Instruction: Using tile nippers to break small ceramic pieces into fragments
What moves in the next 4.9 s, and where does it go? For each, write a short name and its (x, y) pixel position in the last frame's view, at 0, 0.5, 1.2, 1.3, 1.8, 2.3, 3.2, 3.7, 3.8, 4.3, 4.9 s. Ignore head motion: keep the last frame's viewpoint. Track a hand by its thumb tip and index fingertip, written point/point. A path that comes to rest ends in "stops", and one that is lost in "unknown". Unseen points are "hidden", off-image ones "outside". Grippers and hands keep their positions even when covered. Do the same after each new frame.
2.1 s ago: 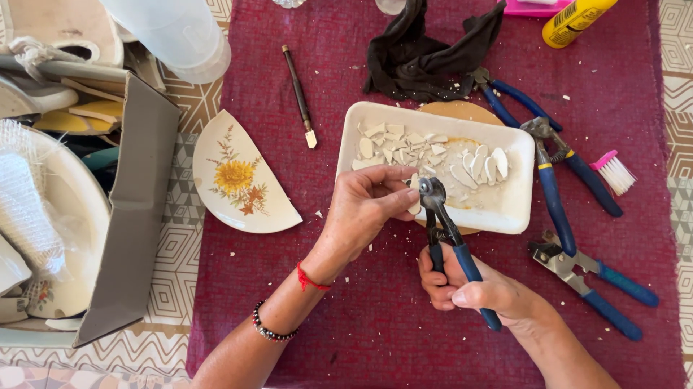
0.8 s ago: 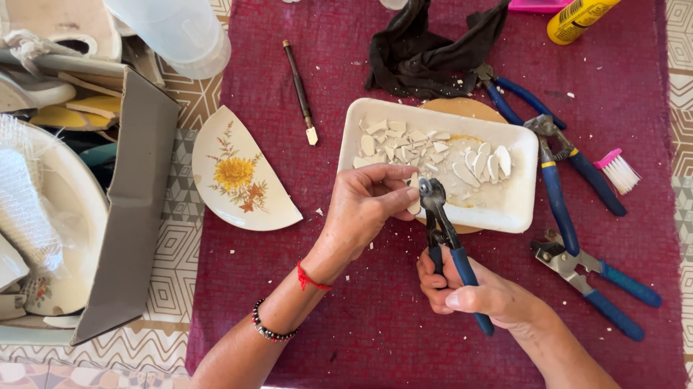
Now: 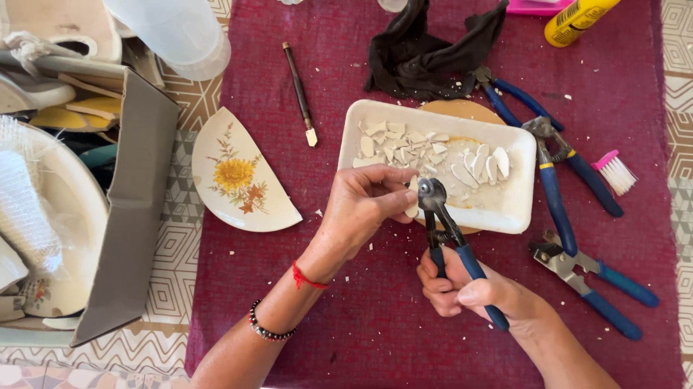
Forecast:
blue-handled wheeled tile nippers: (446, 237) (444, 239) (448, 237) (447, 236) (451, 232) (447, 235) (454, 226) (462, 221) (466, 221) (478, 220) (452, 230)
small white ceramic shard: (413, 198) (412, 199) (415, 199) (414, 199) (415, 186) (415, 190) (407, 182) (413, 176) (414, 179) (413, 175) (413, 185)
left hand: (416, 194)/(417, 176) (417, 195)/(418, 178) (419, 199)/(421, 179) (418, 197)/(422, 180) (411, 183)/(423, 166) (415, 192)/(418, 189) (407, 190)/(421, 169) (412, 189)/(419, 169) (415, 193)/(421, 167) (408, 178)/(405, 165) (411, 178)/(413, 168)
right hand: (454, 300)/(436, 278) (454, 300)/(438, 279) (460, 294)/(435, 279) (463, 293)/(432, 278) (460, 288)/(433, 270) (454, 292)/(426, 269) (459, 277)/(439, 262) (466, 278)/(442, 258) (466, 281)/(442, 256) (470, 277)/(444, 249) (458, 284)/(430, 268)

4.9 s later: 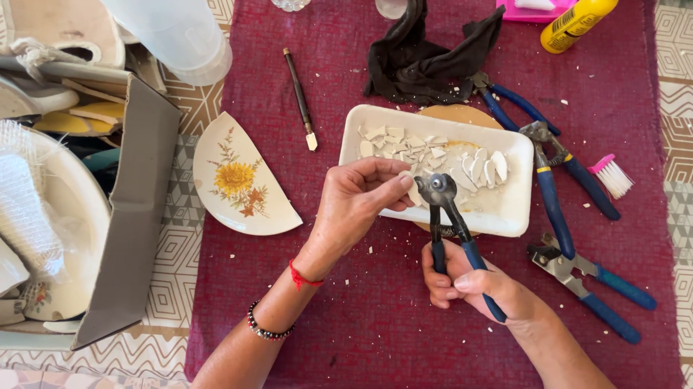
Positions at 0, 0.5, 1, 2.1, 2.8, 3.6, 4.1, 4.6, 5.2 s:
left hand: (410, 181)/(412, 170) (410, 184)/(411, 170) (412, 185)/(411, 174) (406, 181)/(405, 173) (404, 179)/(403, 171) (409, 189)/(407, 171) (412, 191)/(396, 187) (413, 187)/(419, 180) (421, 202)/(418, 186)
right hand: (457, 286)/(429, 270) (452, 295)/(422, 275) (448, 293)/(423, 276) (460, 302)/(418, 279) (434, 287)/(435, 288) (457, 280)/(436, 265) (454, 285)/(433, 265) (453, 285)/(432, 265) (453, 294)/(429, 272)

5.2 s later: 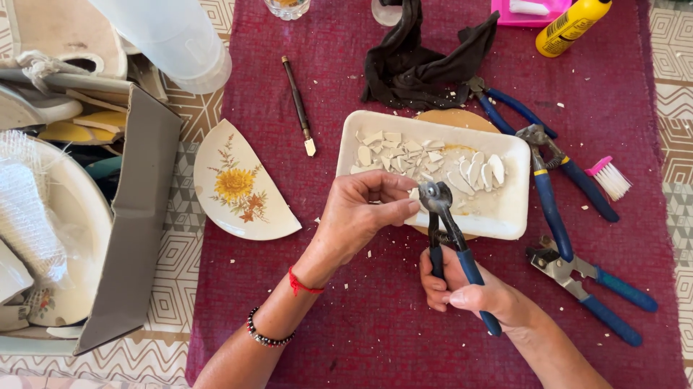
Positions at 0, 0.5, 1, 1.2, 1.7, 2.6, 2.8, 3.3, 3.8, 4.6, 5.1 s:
small white ceramic shard: (414, 202) (414, 212) (414, 216) (412, 214) (409, 217) (418, 199) (415, 197) (409, 192) (412, 186) (406, 186) (406, 187)
left hand: (418, 206)/(415, 190) (420, 212)/(413, 196) (420, 217)/(413, 200) (418, 212)/(411, 199) (416, 215)/(409, 202) (416, 211)/(419, 175) (411, 199)/(413, 176) (403, 191)/(396, 173) (407, 194)/(390, 195) (408, 189)/(407, 175) (408, 193)/(396, 167)
right hand: (451, 297)/(428, 276) (457, 305)/(422, 280) (464, 317)/(407, 276) (461, 312)/(410, 277) (445, 309)/(420, 287) (461, 287)/(432, 266) (462, 289)/(431, 269) (464, 294)/(428, 274) stops

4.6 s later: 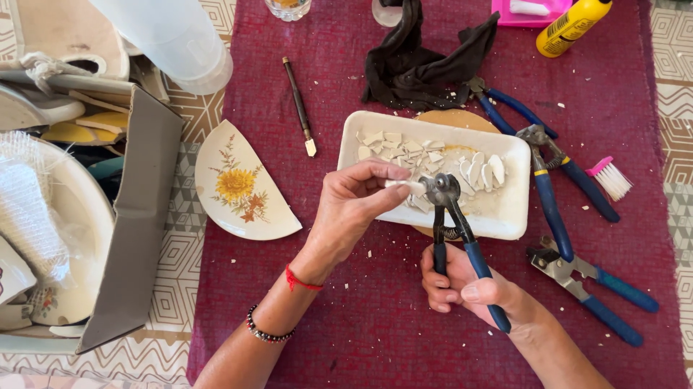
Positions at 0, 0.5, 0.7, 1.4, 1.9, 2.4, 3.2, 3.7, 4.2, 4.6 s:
blue-handled wheeled tile nippers: (453, 232) (451, 236) (451, 237) (445, 244) (443, 243) (443, 243) (442, 243) (441, 245) stops
small white ceramic shard: (406, 186) (406, 187) (412, 192) (411, 194) (408, 194) (408, 195) (405, 196) (411, 206) stops
left hand: (408, 189)/(407, 175) (408, 193)/(396, 167) (413, 197)/(413, 172) (410, 197)/(410, 178) (407, 195)/(408, 180) (408, 198)/(409, 183) (406, 201)/(404, 185) (412, 204)/(412, 186) stops
right hand: (466, 292)/(428, 271) (463, 297)/(427, 273) (462, 299)/(427, 274) (458, 308)/(436, 288) (450, 305)/(433, 289) (459, 303)/(431, 288) (443, 300)/(433, 292) (455, 304)/(426, 285) (455, 306)/(422, 285) (456, 309)/(418, 283)

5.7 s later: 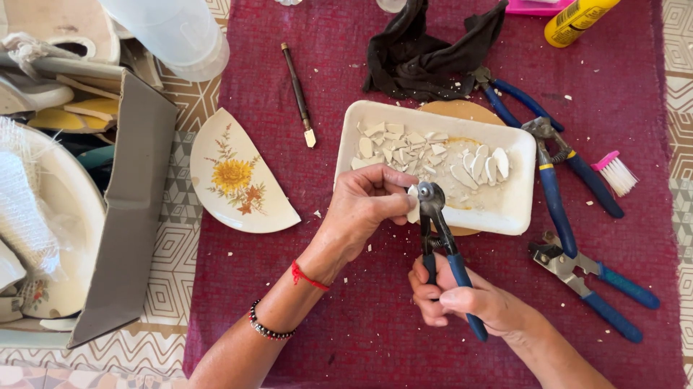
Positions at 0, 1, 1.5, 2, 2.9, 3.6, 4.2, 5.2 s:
blue-handled wheeled tile nippers: (439, 241) (452, 235) (444, 243) (442, 247) (437, 243) (444, 240) stops
small white ceramic shard: (414, 203) (410, 187) (405, 189) (402, 191) (398, 190) (412, 185) (412, 192) (411, 195)
left hand: (414, 200)/(414, 186) (408, 186)/(398, 174) (403, 186)/(388, 177) (400, 188)/(386, 179) (395, 187)/(382, 177) (412, 189)/(412, 179) (412, 193)/(406, 191) (412, 195)/(403, 194)
right hand: (438, 300)/(423, 286) (467, 294)/(426, 271) (463, 306)/(432, 286) (463, 311)/(426, 291) (440, 302)/(430, 287) (459, 301)/(426, 279) (459, 305)/(431, 284) (455, 302)/(434, 285)

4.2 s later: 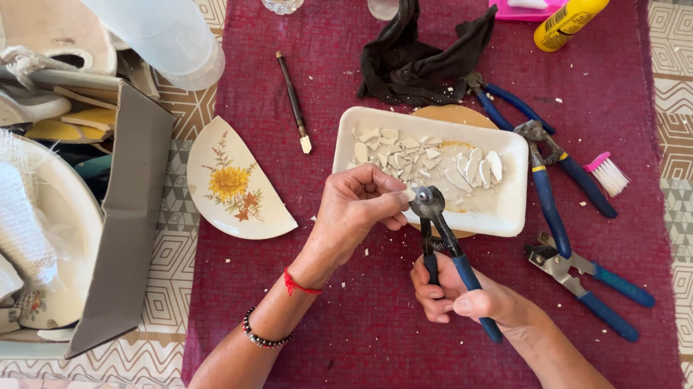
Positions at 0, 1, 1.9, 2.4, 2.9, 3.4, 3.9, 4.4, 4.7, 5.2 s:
blue-handled wheeled tile nippers: (440, 244) (440, 244) (435, 240) (449, 228) (450, 233) (453, 228) (456, 226) (456, 226) (455, 227) (470, 241)
small white ceramic shard: (407, 196) (407, 198) (401, 196) (398, 173) (405, 189) (404, 181) (409, 179) (401, 173) (401, 175) (395, 177)
left hand: (407, 196)/(402, 194) (408, 198)/(398, 198) (401, 197)/(393, 195) (399, 184)/(406, 152) (404, 184)/(404, 169) (395, 182)/(413, 157) (408, 193)/(404, 155) (380, 168)/(405, 152) (376, 165)/(405, 154) (395, 177)/(401, 156)
right hand: (456, 306)/(428, 286) (451, 303)/(431, 287) (437, 295)/(432, 286) (460, 283)/(436, 269) (460, 293)/(435, 273) (462, 288)/(433, 267) (467, 285)/(436, 264) (465, 284)/(436, 264) (463, 286)/(435, 265) (455, 309)/(444, 278)

